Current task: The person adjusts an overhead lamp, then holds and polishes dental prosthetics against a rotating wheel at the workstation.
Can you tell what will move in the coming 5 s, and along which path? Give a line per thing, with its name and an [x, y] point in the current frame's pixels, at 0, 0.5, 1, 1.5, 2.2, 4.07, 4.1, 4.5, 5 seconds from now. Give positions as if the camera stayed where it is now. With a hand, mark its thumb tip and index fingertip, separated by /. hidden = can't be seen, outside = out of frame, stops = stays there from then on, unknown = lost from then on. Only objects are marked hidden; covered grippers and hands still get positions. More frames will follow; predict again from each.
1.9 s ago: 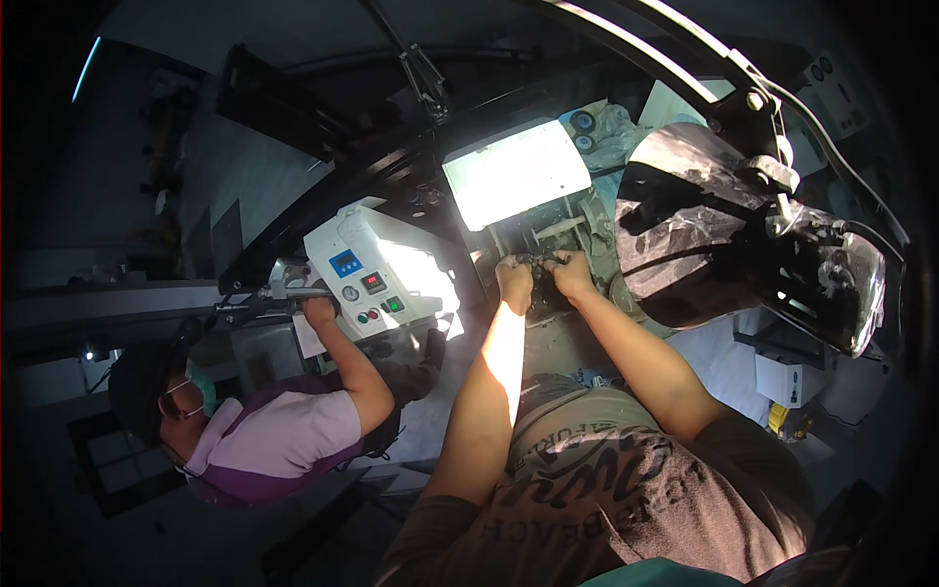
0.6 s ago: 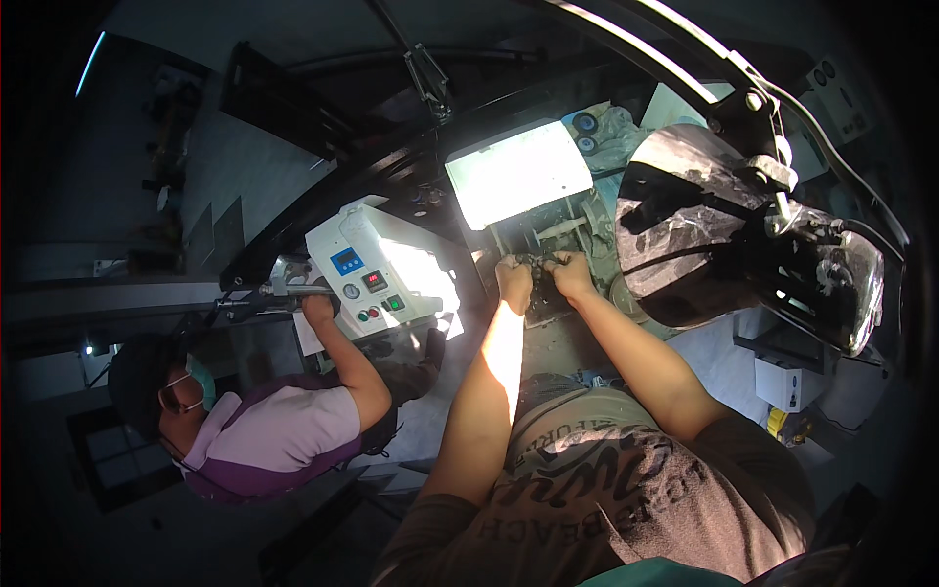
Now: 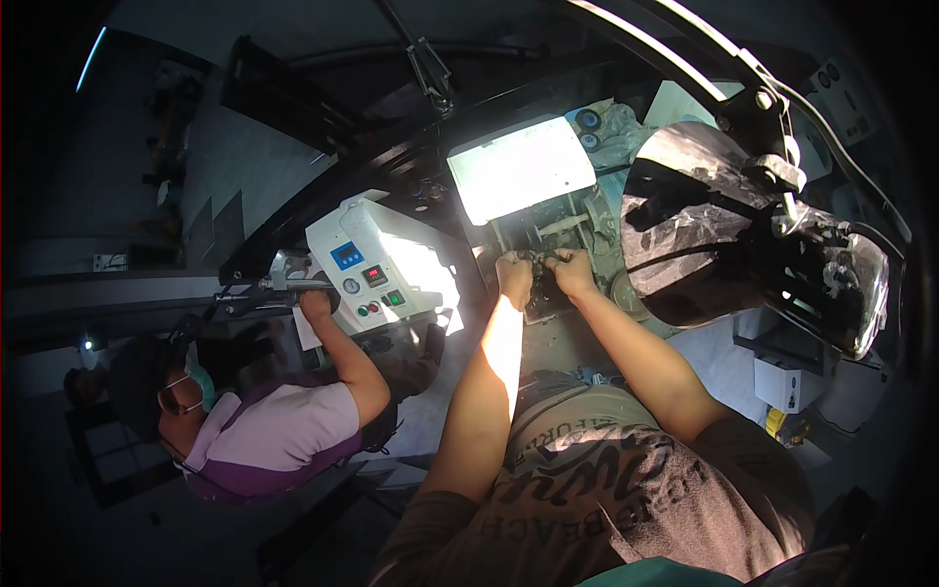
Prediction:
small dark dental prosthetic workpiece: [538, 258] [540, 259] [537, 257] [537, 259] [541, 255] [502, 317] [502, 317] [507, 302] [530, 264]
left hand: [530, 258]/[530, 258] [531, 259]/[533, 253] [529, 252]/[527, 253] [530, 259]/[531, 252] [528, 255]/[528, 254] [500, 317]/[495, 305] [500, 319]/[494, 306] [500, 301]/[503, 302] [528, 269]/[524, 252]
right hand: [548, 257]/[544, 256] [549, 256]/[546, 255] [547, 252]/[544, 251] [546, 256]/[543, 255] [547, 252]/[544, 251] [524, 260]/[523, 247] [523, 260]/[522, 248] [539, 273]/[537, 275] [561, 268]/[560, 251]

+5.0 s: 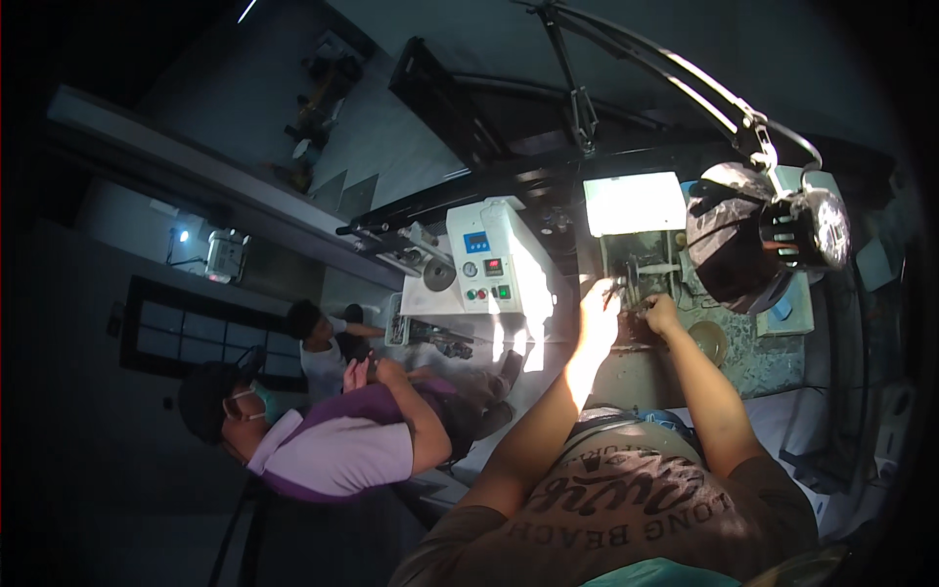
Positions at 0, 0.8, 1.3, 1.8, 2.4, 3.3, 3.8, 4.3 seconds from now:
small dark dental prosthetic workpiece: [618, 291] [613, 311] [627, 307] [634, 297] [629, 298] [616, 297] [622, 300] [623, 300]
left hand: [616, 294]/[616, 279] [620, 308]/[616, 301] [620, 308]/[620, 303] [624, 289]/[628, 291] [620, 288]/[624, 292] stops
right hand: [641, 315]/[643, 301] [655, 304]/[652, 294] [638, 307]/[640, 303] [639, 298]/[638, 294] [637, 299]/[635, 297] [627, 299]/[626, 296] stops

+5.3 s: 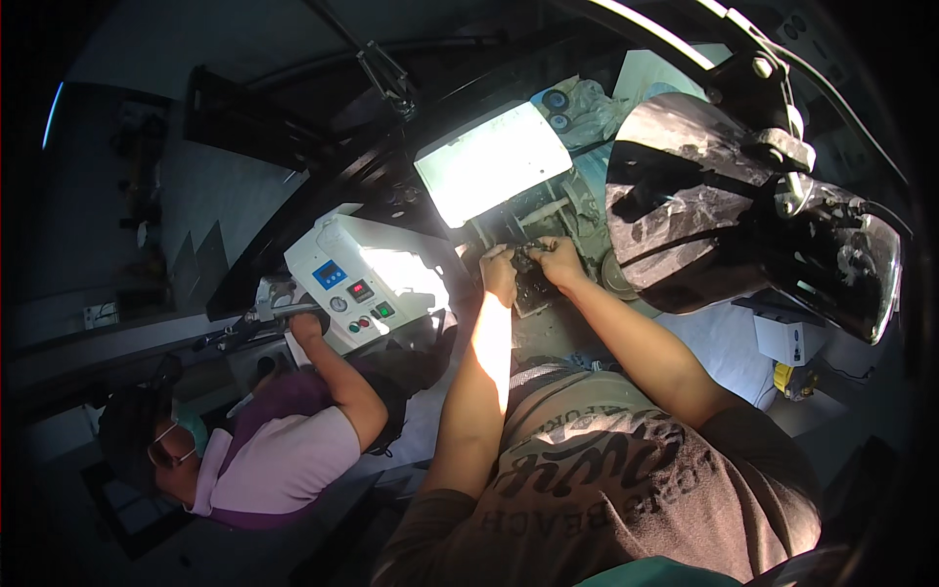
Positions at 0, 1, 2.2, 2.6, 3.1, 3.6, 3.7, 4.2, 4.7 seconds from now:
small dark dental prosthetic workpiece: [524, 249] [521, 250] [517, 262] [518, 270] [524, 269] [536, 264] [537, 263] [528, 254] [526, 250]
left hand: [510, 244]/[513, 239] [513, 245]/[515, 239] [505, 271]/[501, 255] [512, 265]/[513, 258] [513, 260]/[519, 261] [527, 268]/[522, 258] [526, 265]/[521, 255] [520, 255]/[516, 257] [514, 251]/[513, 254]
right hand: [530, 249]/[526, 247] [531, 249]/[528, 247] [536, 302]/[542, 291] [547, 285]/[544, 269] [540, 259]/[535, 250] [545, 252]/[542, 249] [546, 251]/[542, 249] [539, 246]/[534, 241] [530, 243]/[526, 239]

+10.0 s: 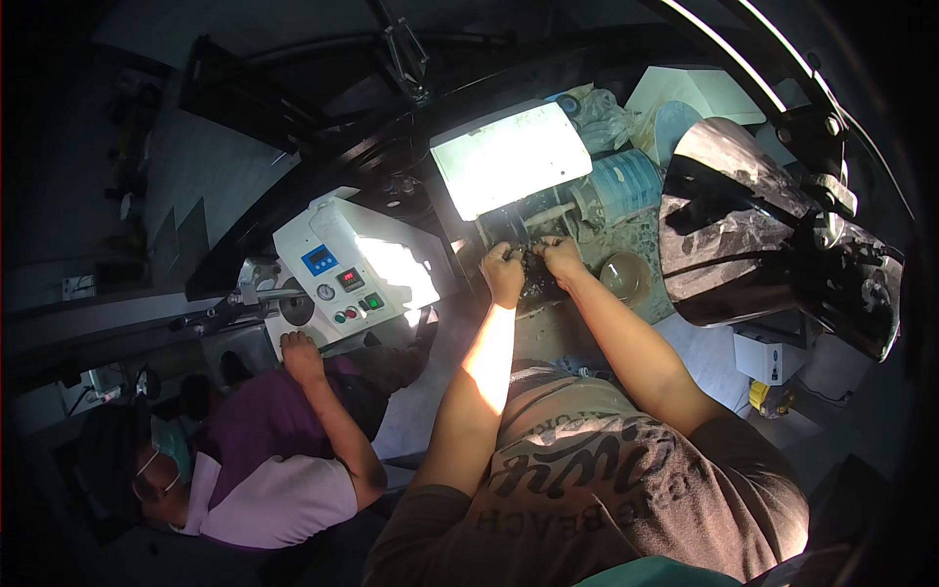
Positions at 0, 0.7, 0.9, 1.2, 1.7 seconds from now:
small dark dental prosthetic workpiece: [527, 249] [533, 250] [533, 250] [529, 256] [528, 268]
left hand: [516, 248]/[514, 250] [526, 251]/[523, 256] [526, 250]/[524, 252] [523, 257]/[523, 258] [525, 269]/[522, 264]
right hand: [535, 246]/[531, 243] [540, 245]/[537, 245] [540, 245]/[539, 245] [539, 255]/[537, 249] [541, 273]/[541, 258]

